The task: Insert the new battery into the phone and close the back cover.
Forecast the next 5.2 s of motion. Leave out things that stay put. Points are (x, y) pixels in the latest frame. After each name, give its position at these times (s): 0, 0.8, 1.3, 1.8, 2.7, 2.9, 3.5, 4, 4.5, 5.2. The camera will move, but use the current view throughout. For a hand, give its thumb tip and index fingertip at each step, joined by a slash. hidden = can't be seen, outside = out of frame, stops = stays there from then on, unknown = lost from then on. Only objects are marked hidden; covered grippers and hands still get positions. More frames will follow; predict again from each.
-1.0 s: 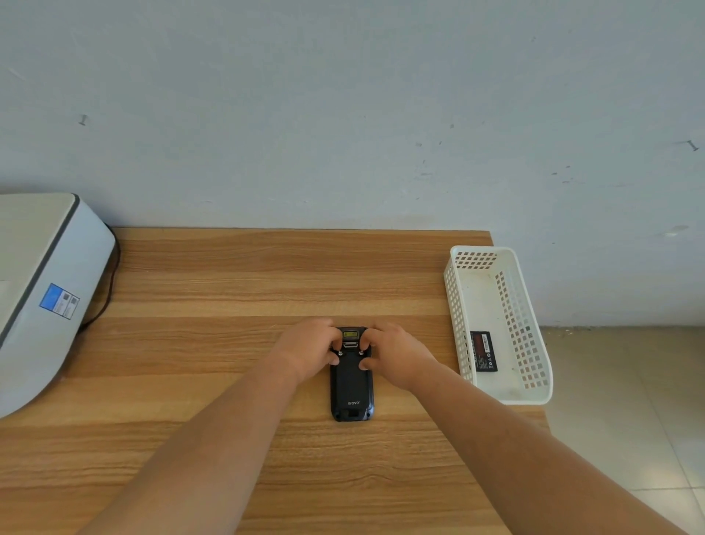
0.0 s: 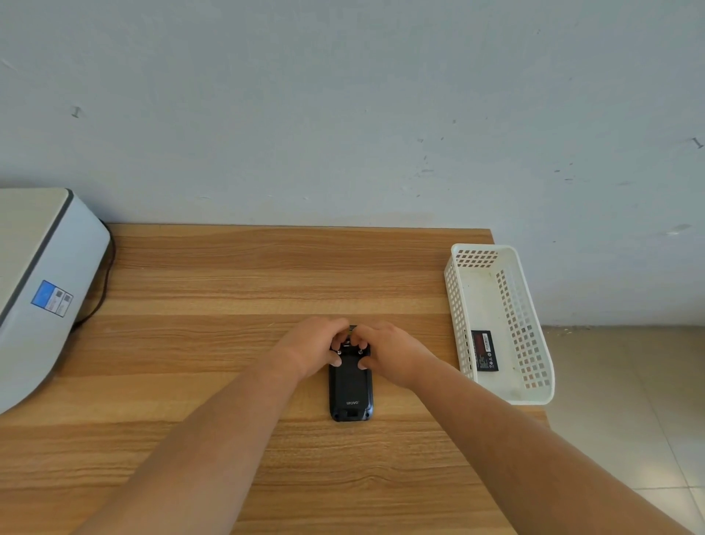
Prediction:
left hand: (339, 359)/(343, 345) (335, 360)/(335, 349) (336, 360)/(338, 343) (335, 359)/(337, 346) (335, 358)/(330, 348) (342, 359)/(330, 346) (340, 358)/(330, 347) (340, 364)/(331, 348) (343, 385)/(328, 345) (346, 394)/(330, 363)
right hand: (359, 362)/(355, 345) (360, 364)/(357, 346) (360, 364)/(356, 346) (362, 363)/(358, 345) (362, 358)/(369, 339) (363, 358)/(371, 352) (361, 361)/(371, 353) (358, 365)/(371, 358) (358, 380)/(370, 371) (361, 398)/(374, 380)

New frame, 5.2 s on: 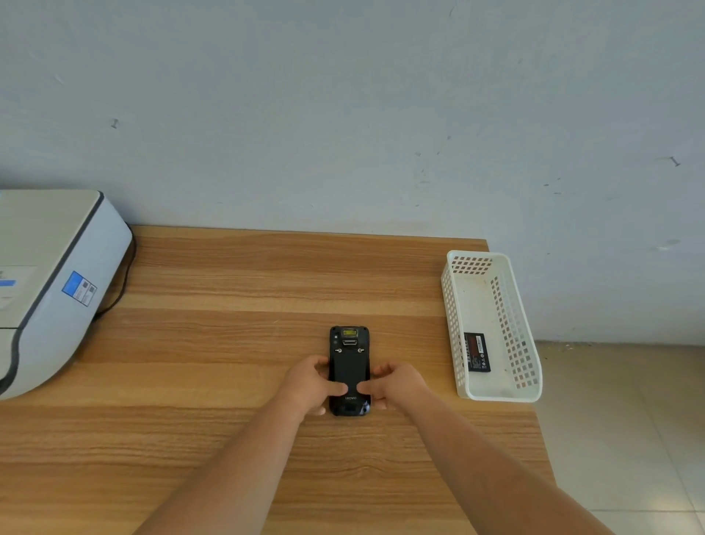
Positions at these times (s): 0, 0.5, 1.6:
left hand: (345, 386)/(330, 358) (340, 368)/(331, 349) (341, 353)/(332, 350)
right hand: (359, 391)/(371, 375) (356, 377)/(370, 366) (360, 362)/(371, 359)

